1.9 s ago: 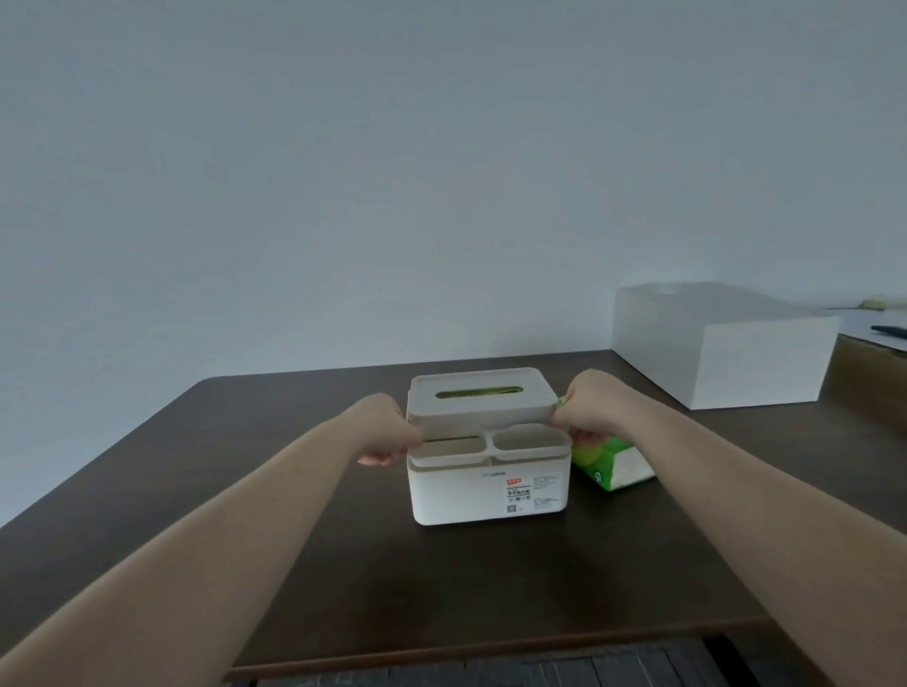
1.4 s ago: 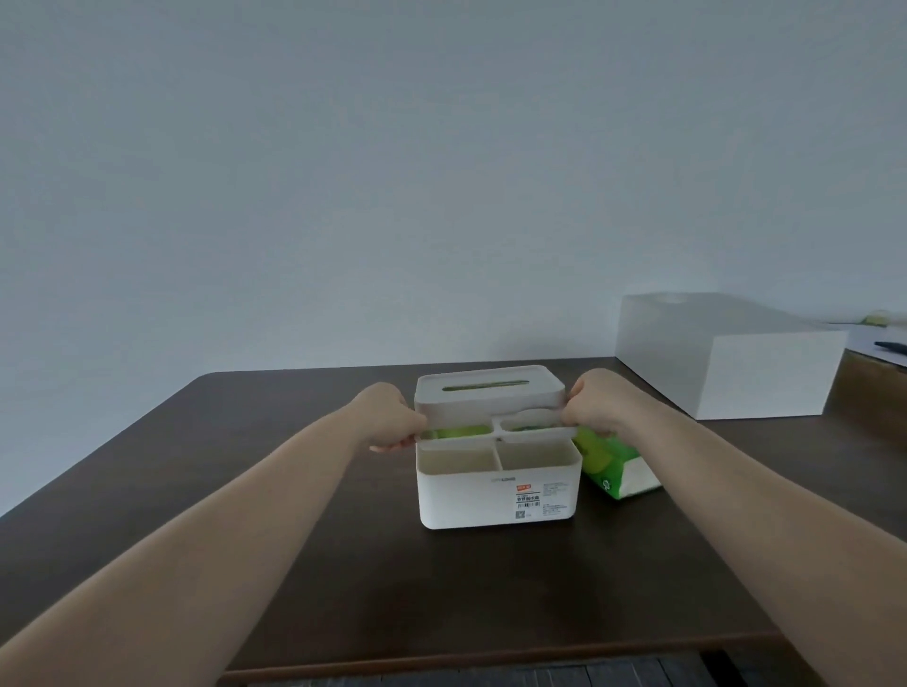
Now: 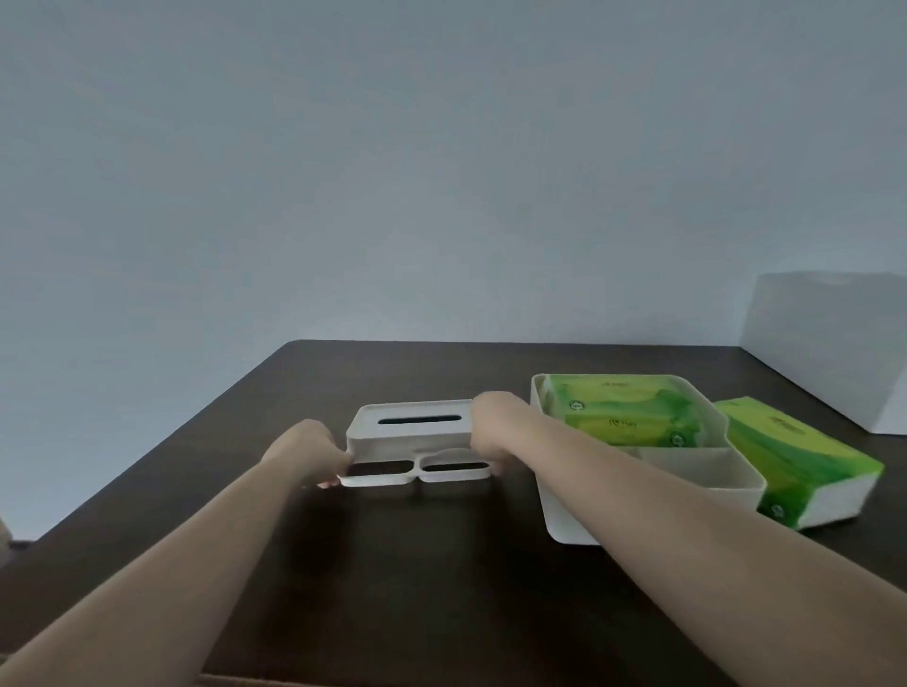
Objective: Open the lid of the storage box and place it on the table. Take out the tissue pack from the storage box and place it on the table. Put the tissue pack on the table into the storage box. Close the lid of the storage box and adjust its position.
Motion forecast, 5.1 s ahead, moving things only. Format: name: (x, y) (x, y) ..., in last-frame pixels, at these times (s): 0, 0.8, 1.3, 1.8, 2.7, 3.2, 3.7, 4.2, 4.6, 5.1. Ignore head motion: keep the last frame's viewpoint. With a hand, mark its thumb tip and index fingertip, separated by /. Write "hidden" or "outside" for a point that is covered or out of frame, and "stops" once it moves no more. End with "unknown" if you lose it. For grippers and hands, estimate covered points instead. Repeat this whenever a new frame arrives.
white slotted box lid: (415, 439) (540, 448) (540, 448) (540, 448) (540, 448) (540, 448) (540, 448) (399, 436) (414, 389) (667, 371)
green tissue pack: (621, 411) (621, 411) (636, 413) (634, 332) (551, 366) stops
green tissue pack: (794, 460) (794, 460) (794, 460) (789, 463) (644, 385) (656, 407) (645, 403) stops
left hand: (341, 459)/(337, 485) (509, 383)/(493, 397) (551, 405)/(545, 409) (565, 313)/(559, 315) (491, 375)/(497, 373) (447, 376)/(459, 379) (336, 449)/(340, 450) (344, 438)/(339, 440) (346, 404)/(353, 410) (508, 351)/(512, 370)
right hand: (485, 455)/(489, 465) (681, 368)/(667, 356) (698, 409)/(734, 398) (756, 467)/(770, 399) (652, 420)/(592, 352) (614, 390)/(596, 376) (481, 402)/(469, 392) (474, 421)/(474, 430) (479, 363)/(485, 378) (668, 340)/(674, 349)

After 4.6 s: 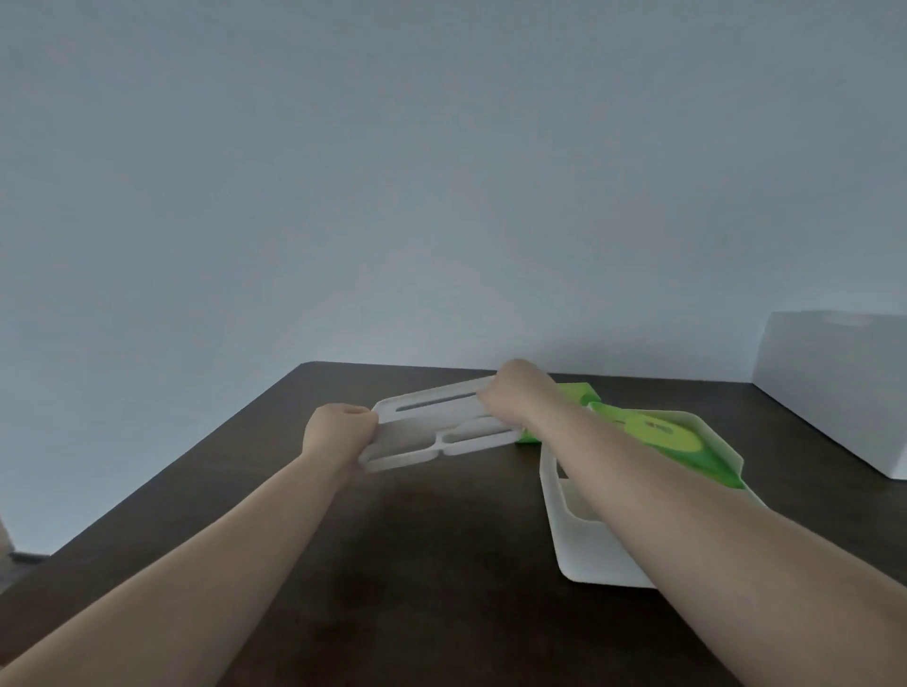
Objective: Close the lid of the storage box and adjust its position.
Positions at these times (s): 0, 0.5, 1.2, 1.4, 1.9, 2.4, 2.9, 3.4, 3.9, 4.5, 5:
white slotted box lid: (441, 421) (688, 414) (777, 473) (763, 473) (722, 462) (699, 459) (689, 455) (676, 457) (721, 464) (709, 471) (745, 481)
white storage box: (624, 521) (624, 521) (624, 521) (624, 521) (624, 521) (624, 521) (624, 521) (624, 521) (657, 539) stops
left hand: (363, 428)/(370, 435) (525, 382)/(529, 402) (573, 432)/(564, 438) (567, 431)/(561, 448) (564, 420)/(551, 393) (551, 427)/(574, 428) (550, 419)/(554, 410) (554, 417)/(552, 395) (575, 414)/(571, 413) (590, 436)/(553, 410) (584, 438)/(554, 423)
right hand: (495, 393)/(501, 408) (685, 378)/(690, 387) (734, 445)/(764, 468) (740, 449)/(763, 464) (716, 427)/(711, 445) (724, 434)/(707, 444) (705, 415)/(675, 418) (691, 406)/(667, 412) (721, 441)/(711, 421) (721, 454)/(715, 438) (751, 476)/(728, 460)

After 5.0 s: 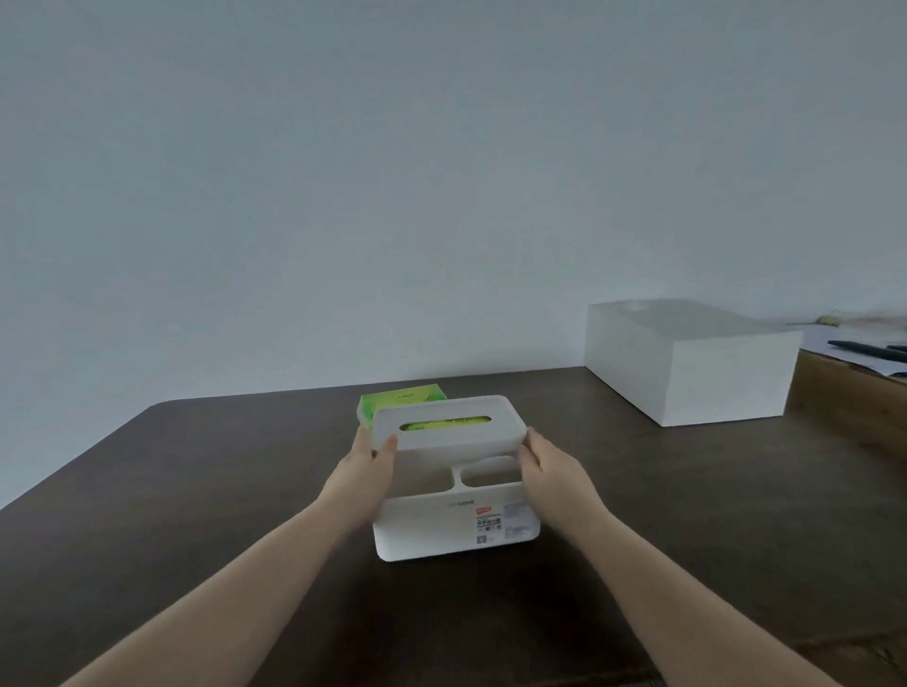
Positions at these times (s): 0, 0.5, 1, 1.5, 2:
white slotted box lid: (449, 442) (452, 436) (488, 408) (536, 366) (559, 344)
white storage box: (456, 513) (456, 505) (493, 465) (541, 408) (565, 381)
green tissue pack: (445, 424) (450, 418) (484, 391) (533, 353) (554, 335)
left hand: (391, 433)/(376, 424) (375, 485)/(404, 464) (423, 437)/(437, 437) (485, 384)/(492, 387) (521, 361)/(523, 360)
right hand: (521, 441)/(516, 432) (538, 462)/(536, 478) (563, 435)/(557, 442) (597, 389)/(590, 394) (612, 360)/(604, 356)

